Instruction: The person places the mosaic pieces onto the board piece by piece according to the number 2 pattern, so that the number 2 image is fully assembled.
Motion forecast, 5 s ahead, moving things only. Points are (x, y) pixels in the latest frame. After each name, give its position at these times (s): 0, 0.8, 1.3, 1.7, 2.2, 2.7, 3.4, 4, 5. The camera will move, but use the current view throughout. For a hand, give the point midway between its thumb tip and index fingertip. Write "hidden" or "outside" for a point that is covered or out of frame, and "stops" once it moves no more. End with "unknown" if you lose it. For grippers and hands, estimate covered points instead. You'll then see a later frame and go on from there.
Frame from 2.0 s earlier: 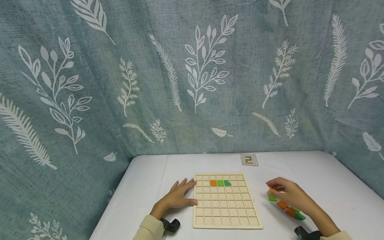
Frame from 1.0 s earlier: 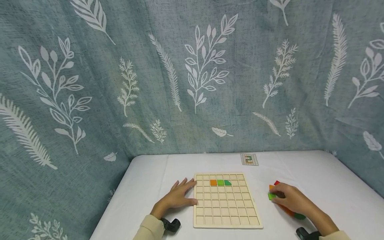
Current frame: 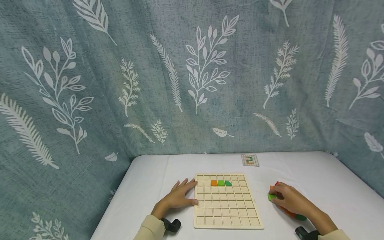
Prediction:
light green square tile: (272, 197) (266, 190) (259, 187) (249, 186) (238, 185) (231, 187) stops
right hand: (271, 196) (266, 190) (259, 186) (250, 185) (239, 184) (232, 185) stops

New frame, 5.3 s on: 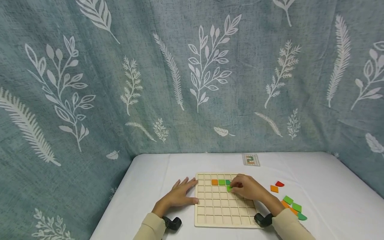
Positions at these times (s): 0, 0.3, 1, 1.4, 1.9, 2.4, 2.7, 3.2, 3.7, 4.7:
dark green quarter-circle tile: (302, 217) (302, 217) (302, 217) (302, 217) (301, 216) (300, 215) (301, 214) (302, 215) (302, 212) (266, 196)
right hand: (234, 185) (242, 186) (287, 199) (295, 206) (296, 211) (297, 213) (297, 213) (297, 212) (298, 210) (265, 194)

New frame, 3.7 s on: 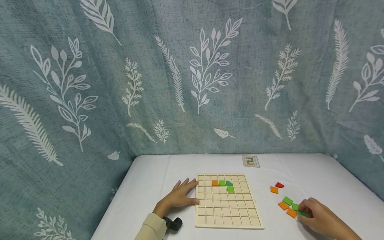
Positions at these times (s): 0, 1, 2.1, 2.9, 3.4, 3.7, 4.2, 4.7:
dark green quarter-circle tile: (302, 213) (266, 196) (236, 192) (232, 192) (232, 194) stops
right hand: (297, 211) (265, 195) (237, 191) (233, 191) stops

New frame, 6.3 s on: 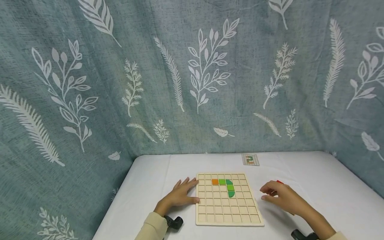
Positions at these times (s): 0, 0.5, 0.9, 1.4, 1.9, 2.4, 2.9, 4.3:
light green square tile: (296, 204) (296, 204) (296, 204) (296, 204) (296, 204) (296, 204) (295, 204) (262, 192)
right hand: (262, 192) (289, 197) (295, 200) (295, 202) (295, 203) (295, 203) (295, 202) (262, 190)

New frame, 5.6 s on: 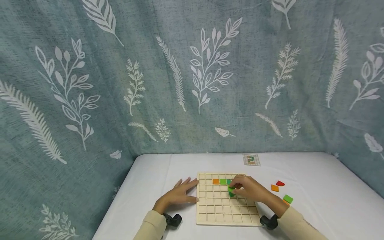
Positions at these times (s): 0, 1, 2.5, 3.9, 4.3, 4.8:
light green square tile: (231, 190) (224, 194) stops
right hand: (233, 187) (227, 192) (227, 193) (259, 182) (271, 178) (279, 182)

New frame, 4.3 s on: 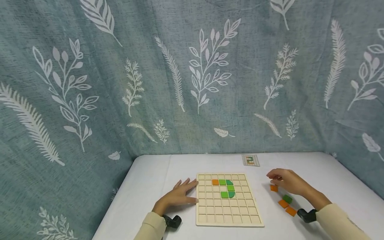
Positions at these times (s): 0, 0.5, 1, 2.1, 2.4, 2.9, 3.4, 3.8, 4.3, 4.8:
red quarter-circle tile: hidden (278, 183) (279, 183) (272, 184) (264, 185) (250, 188) (238, 188) (229, 190) (220, 191) (217, 194)
right hand: (270, 178) (278, 182) (278, 183) (270, 184) (263, 184) (250, 186) (240, 187) (231, 188) (223, 190) (220, 192)

